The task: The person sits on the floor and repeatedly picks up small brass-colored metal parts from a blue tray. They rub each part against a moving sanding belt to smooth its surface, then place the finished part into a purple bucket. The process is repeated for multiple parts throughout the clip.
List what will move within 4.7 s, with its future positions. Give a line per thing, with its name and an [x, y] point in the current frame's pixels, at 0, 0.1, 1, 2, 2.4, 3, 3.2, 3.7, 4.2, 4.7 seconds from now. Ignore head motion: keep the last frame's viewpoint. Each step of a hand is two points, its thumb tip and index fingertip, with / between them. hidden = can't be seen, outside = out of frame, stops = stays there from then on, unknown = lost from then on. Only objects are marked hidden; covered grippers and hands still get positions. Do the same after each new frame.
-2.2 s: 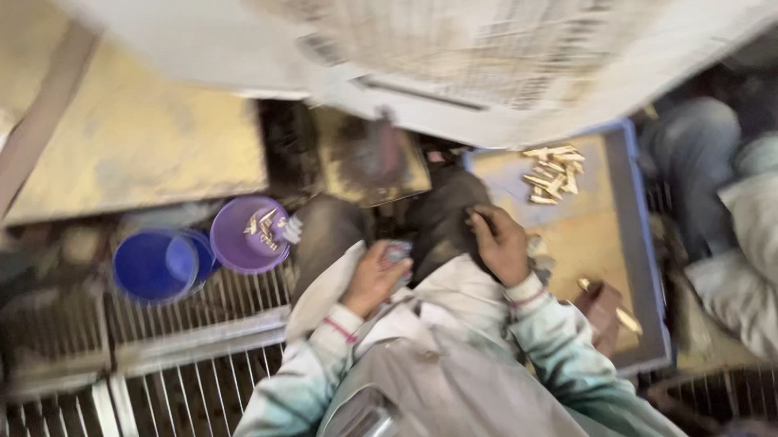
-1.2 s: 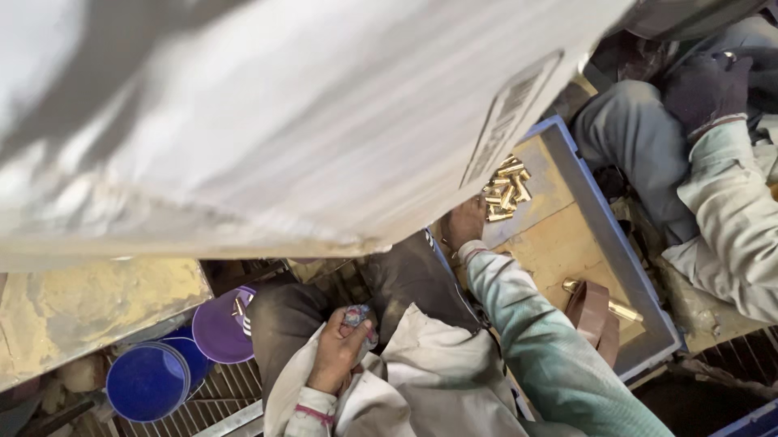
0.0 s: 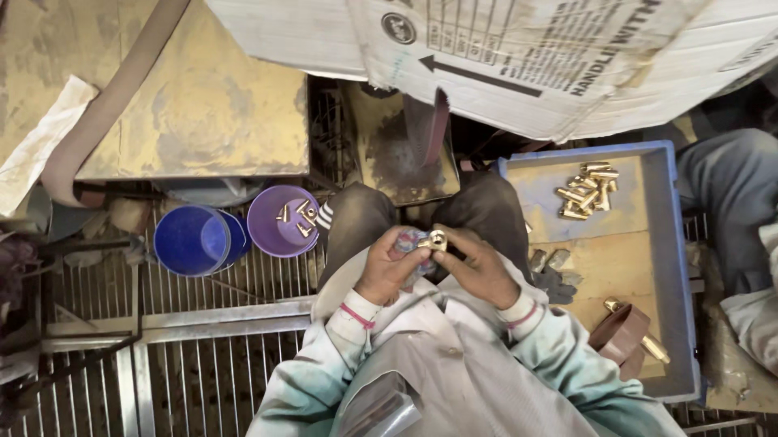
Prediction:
small blue and pink rag: [408, 242] [411, 238] [420, 193] [415, 185] [417, 181] [411, 187] [411, 196] [420, 217] [415, 226] [417, 196]
brass T-shaped fitting: [435, 240] [439, 240] [441, 186] [434, 181] [437, 181] [434, 187] [434, 196] [448, 216] [443, 235] [442, 199]
left hand: [425, 252]/[422, 237] [426, 253]/[422, 235] [431, 190]/[423, 179] [429, 180]/[421, 171] [428, 180]/[421, 175] [422, 183]/[416, 178] [424, 196]/[415, 189] [438, 233]/[424, 207] [432, 231]/[426, 218] [430, 200]/[421, 187]
right hand: [439, 257]/[437, 226] [443, 254]/[443, 226] [451, 192]/[447, 174] [440, 184]/[440, 170] [439, 180]/[436, 170] [438, 172]/[432, 182] [441, 184]/[433, 196] [451, 223]/[452, 204] [457, 228]/[440, 219] [456, 202]/[448, 186]

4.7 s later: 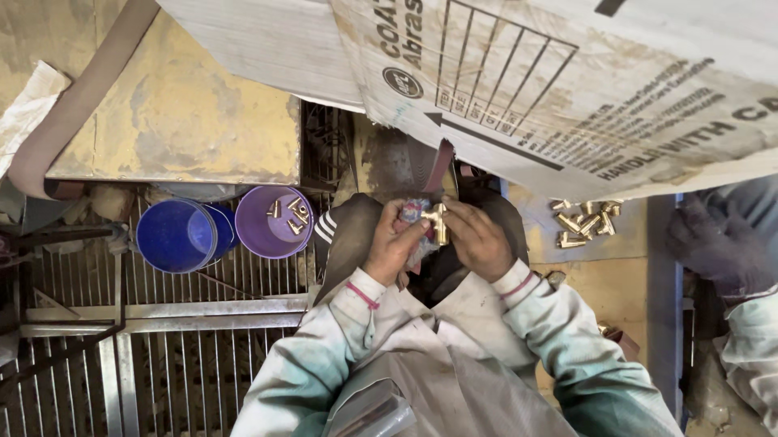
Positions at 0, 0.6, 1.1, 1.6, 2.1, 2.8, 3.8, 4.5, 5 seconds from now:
small blue and pink rag: [412, 216] [410, 200] [407, 199] [404, 198] [405, 214] [347, 274] [339, 261] [333, 263] [442, 293]
brass T-shaped fitting: [438, 222] [435, 199] [428, 197] [426, 200] [433, 218] [357, 250] hidden hidden hidden
brass T-shaped fitting: hidden hidden hidden hidden hidden hidden [524, 243] [522, 233] [453, 266]
left hand: [425, 222]/[417, 206] [424, 202]/[417, 189] [422, 200]/[414, 188] [417, 201]/[412, 191] [418, 227]/[404, 205] [345, 259]/[349, 251] [360, 270]/[334, 240] [350, 256]/[334, 244] [448, 306]/[448, 273]
right hand: [451, 227]/[444, 213] [441, 203]/[441, 186] [432, 199]/[435, 184] [433, 190]/[428, 180] [447, 216]/[446, 205] [405, 278]/[403, 268] [534, 239]/[540, 230] [521, 233]/[519, 232] [463, 259]/[448, 252]

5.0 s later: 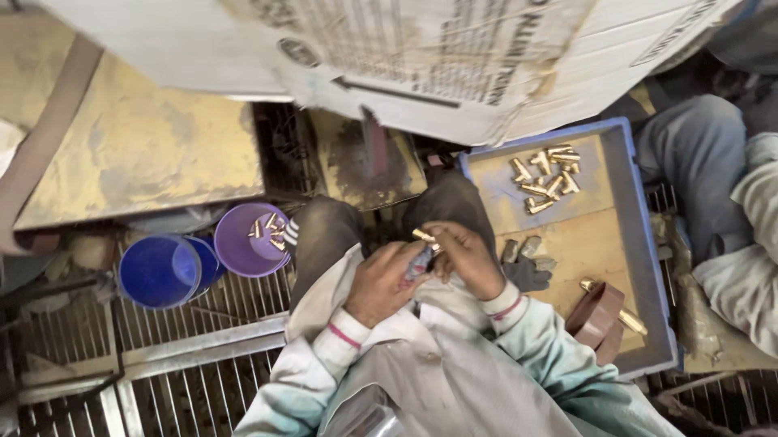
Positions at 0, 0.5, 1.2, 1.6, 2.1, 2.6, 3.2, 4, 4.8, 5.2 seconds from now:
small blue and pink rag: [417, 263] [375, 249] [386, 201] [380, 187] [380, 185] [378, 184] [375, 187] [385, 236] [379, 191] [381, 186]
brass T-shaped fitting: [427, 239] [407, 245] [404, 192] [401, 181] [399, 181] [400, 185] [402, 185] [413, 237] [402, 190] [405, 180]
left hand: [425, 276]/[419, 243] [392, 254]/[390, 240] [395, 204]/[389, 196] [393, 186]/[387, 182] [392, 182]/[385, 175] [392, 180]/[385, 176] [390, 183]/[383, 180] [406, 243]/[395, 222] [390, 192]/[385, 185] [394, 185]/[387, 176]
right hand: [437, 231]/[423, 228] [408, 253]/[404, 229] [418, 195]/[409, 179] [410, 184]/[406, 170] [403, 183]/[403, 173] [402, 182]/[399, 175] [407, 170]/[401, 182] [421, 235]/[413, 223] [416, 192]/[405, 175] [413, 183]/[407, 168]

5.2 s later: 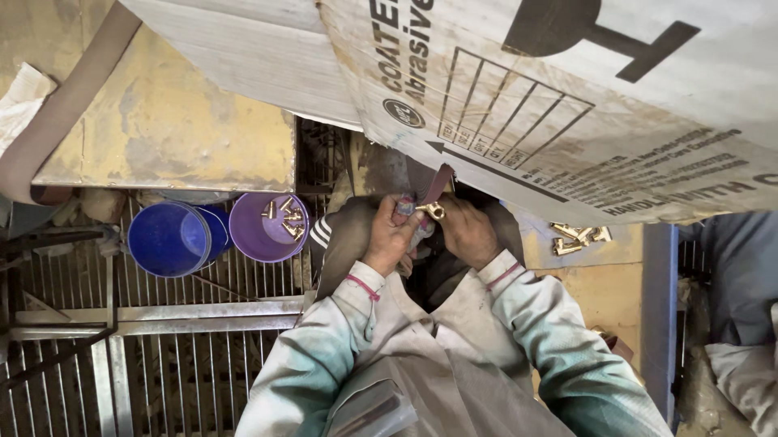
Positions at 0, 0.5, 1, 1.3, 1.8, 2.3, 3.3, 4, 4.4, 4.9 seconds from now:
small blue and pink rag: [407, 211] [402, 210] [400, 210] [393, 219] [382, 278] [267, 277] [309, 255] [331, 269] [426, 308] [401, 291]
brass T-shaped fitting: [433, 210] [424, 207] [421, 212] [421, 217] [412, 286] [275, 258] hidden hidden hidden hidden
brass T-shaped fitting: hidden hidden hidden hidden hidden hidden [532, 211] [511, 229] [431, 269] [433, 264]
left hand: [421, 213]/[414, 201] [417, 210]/[409, 197] [413, 209]/[406, 201] [412, 221]/[401, 205] [383, 286]/[387, 252] [281, 266]/[280, 260] [325, 256]/[310, 244] [348, 264]/[335, 251] [434, 318]/[426, 288] [418, 301]/[414, 279]
right hand: [440, 215]/[438, 199] [429, 209]/[431, 196] [429, 199]/[423, 194] [431, 203]/[421, 215] [422, 304]/[436, 296] [415, 302]/[414, 285] [538, 228]/[555, 214] [530, 242]/[525, 236] [445, 280]/[434, 280] [431, 302]/[431, 276]

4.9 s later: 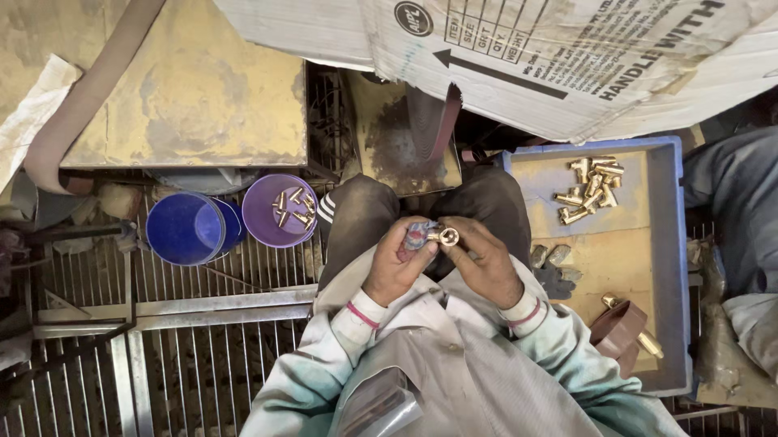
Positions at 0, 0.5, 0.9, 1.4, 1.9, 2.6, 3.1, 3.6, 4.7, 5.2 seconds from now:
small blue and pink rag: [416, 237] [424, 231] [432, 256] [422, 253] [421, 256] [410, 256] [392, 267] [389, 274] [388, 254] [406, 228]
brass T-shaped fitting: [445, 237] [456, 230] [540, 205] [514, 190] stops
brass T-shaped fitting: [573, 216] [573, 216] [573, 216] [558, 213] [535, 234] [530, 237] [419, 266] [416, 283] [416, 255] [435, 230]
left hand: [433, 246]/[428, 226] [438, 244]/[436, 228] [443, 267]/[444, 254] [431, 264]/[431, 256] [429, 268]/[429, 260] [418, 264]/[419, 257] [402, 272]/[405, 258] [402, 285]/[399, 268] [402, 259]/[400, 253] [420, 239]/[413, 225]
right hand: [446, 245]/[445, 219] [453, 242]/[448, 217] [530, 205]/[525, 204] [538, 222]/[555, 209] [525, 234]/[539, 223] [536, 230]/[524, 226] [415, 271]/[410, 251] [416, 288]/[409, 266] [418, 266]/[411, 251] [441, 242]/[442, 217]

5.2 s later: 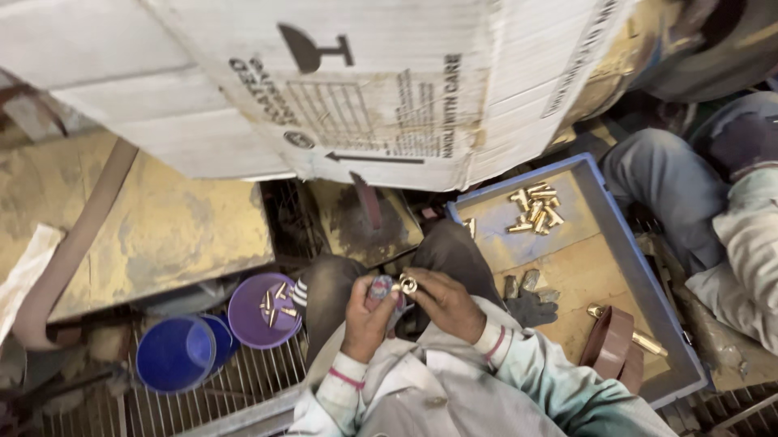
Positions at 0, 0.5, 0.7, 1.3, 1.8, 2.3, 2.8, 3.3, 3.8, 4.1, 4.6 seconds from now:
small blue and pink rag: [381, 289] [383, 268] [385, 264] [379, 247] [377, 242] [379, 238] [378, 235] [374, 234] [378, 245] [388, 270] [379, 295]
brass T-shaped fitting: [405, 285] [407, 263] [407, 258] [400, 238] [397, 234] [399, 228] [395, 228] [399, 235] [404, 244] [412, 263] [406, 295]
left hand: [396, 296]/[387, 284] [397, 274]/[389, 264] [399, 268]/[386, 255] [392, 247]/[385, 239] [390, 239]/[383, 233] [392, 234]/[385, 227] [391, 233]/[385, 226] [388, 230]/[382, 226] [394, 245]/[382, 235] [405, 277]/[390, 256] [394, 297]/[390, 287]
right hand: [413, 294]/[408, 271] [413, 271]/[409, 248] [413, 266]/[408, 243] [409, 242]/[403, 226] [403, 233]/[398, 221] [404, 232]/[399, 218] [401, 232]/[399, 218] [401, 223]/[398, 230] [406, 241]/[400, 235] [416, 271]/[408, 252] [419, 296]/[409, 280]

